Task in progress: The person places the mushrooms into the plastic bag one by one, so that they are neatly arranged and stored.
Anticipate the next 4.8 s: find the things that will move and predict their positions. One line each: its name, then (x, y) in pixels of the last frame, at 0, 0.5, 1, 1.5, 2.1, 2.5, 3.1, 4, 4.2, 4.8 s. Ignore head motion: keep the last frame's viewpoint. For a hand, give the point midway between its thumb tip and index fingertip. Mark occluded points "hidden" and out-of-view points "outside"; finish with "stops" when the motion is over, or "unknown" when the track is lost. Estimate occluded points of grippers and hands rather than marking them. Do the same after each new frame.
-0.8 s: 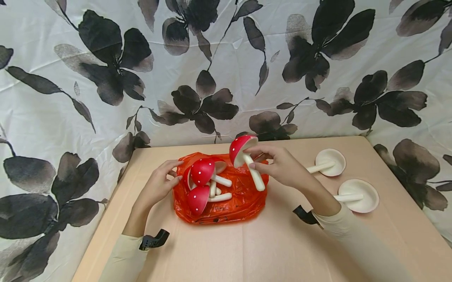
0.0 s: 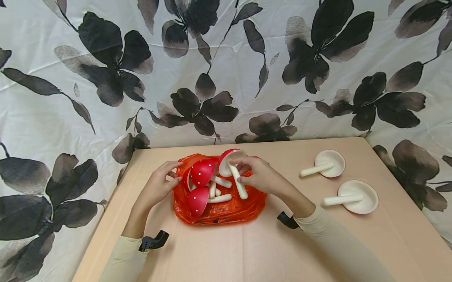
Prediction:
red-capped toy mushroom: (234, 169) (234, 173) (235, 175) stops
right hand: (232, 173) (231, 175) (232, 177) (235, 178) (236, 176) (260, 165) (300, 165) (318, 172) stops

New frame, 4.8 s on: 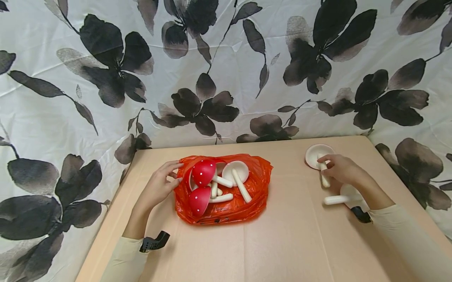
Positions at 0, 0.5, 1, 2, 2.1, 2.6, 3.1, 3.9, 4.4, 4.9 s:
red-capped toy mushroom: (321, 163) (319, 162) (318, 162) (314, 158) (314, 157) (311, 152) (307, 148) (293, 140) (279, 140) (261, 142)
right hand: (320, 167) (322, 167) (320, 168) (316, 164) (316, 163) (313, 159) (309, 153) (292, 148) (279, 150) (262, 153)

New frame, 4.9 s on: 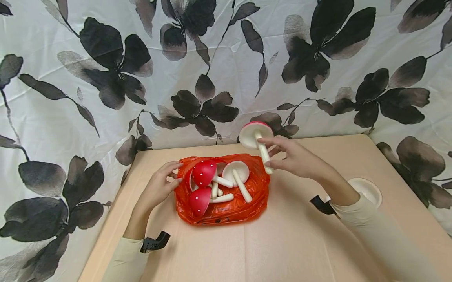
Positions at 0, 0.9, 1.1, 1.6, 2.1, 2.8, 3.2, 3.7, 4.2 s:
red-capped toy mushroom: (260, 143) (235, 164) (236, 168) (242, 170) (246, 175) (242, 185) stops
right hand: (262, 153) (235, 174) (235, 177) (238, 180) (240, 182) (235, 197) (232, 192) (251, 186) (282, 184)

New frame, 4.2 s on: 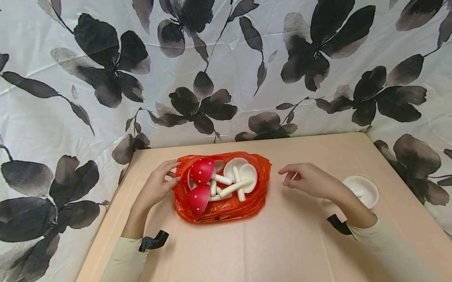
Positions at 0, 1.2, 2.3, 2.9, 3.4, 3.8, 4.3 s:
red-capped toy mushroom: (355, 193) (352, 197) (341, 187) (341, 185) (338, 187) (333, 180) (324, 167)
right hand: (282, 179) (340, 198) (344, 196) (341, 191) (340, 188) (335, 181) (327, 169)

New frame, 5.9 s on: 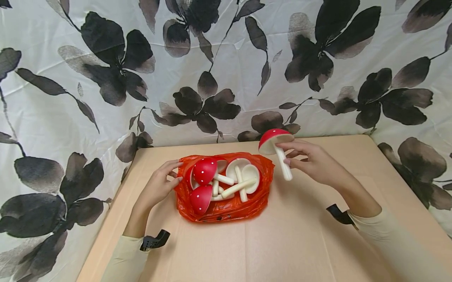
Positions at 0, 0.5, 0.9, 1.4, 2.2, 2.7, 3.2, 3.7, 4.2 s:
red-capped toy mushroom: (279, 150) (264, 152) (253, 155) (245, 161) (233, 170) (233, 173) (236, 177) (240, 175) (243, 176)
right hand: (280, 155) (265, 158) (255, 163) (246, 168) (233, 177) (232, 179) (234, 183) (241, 187) (246, 187)

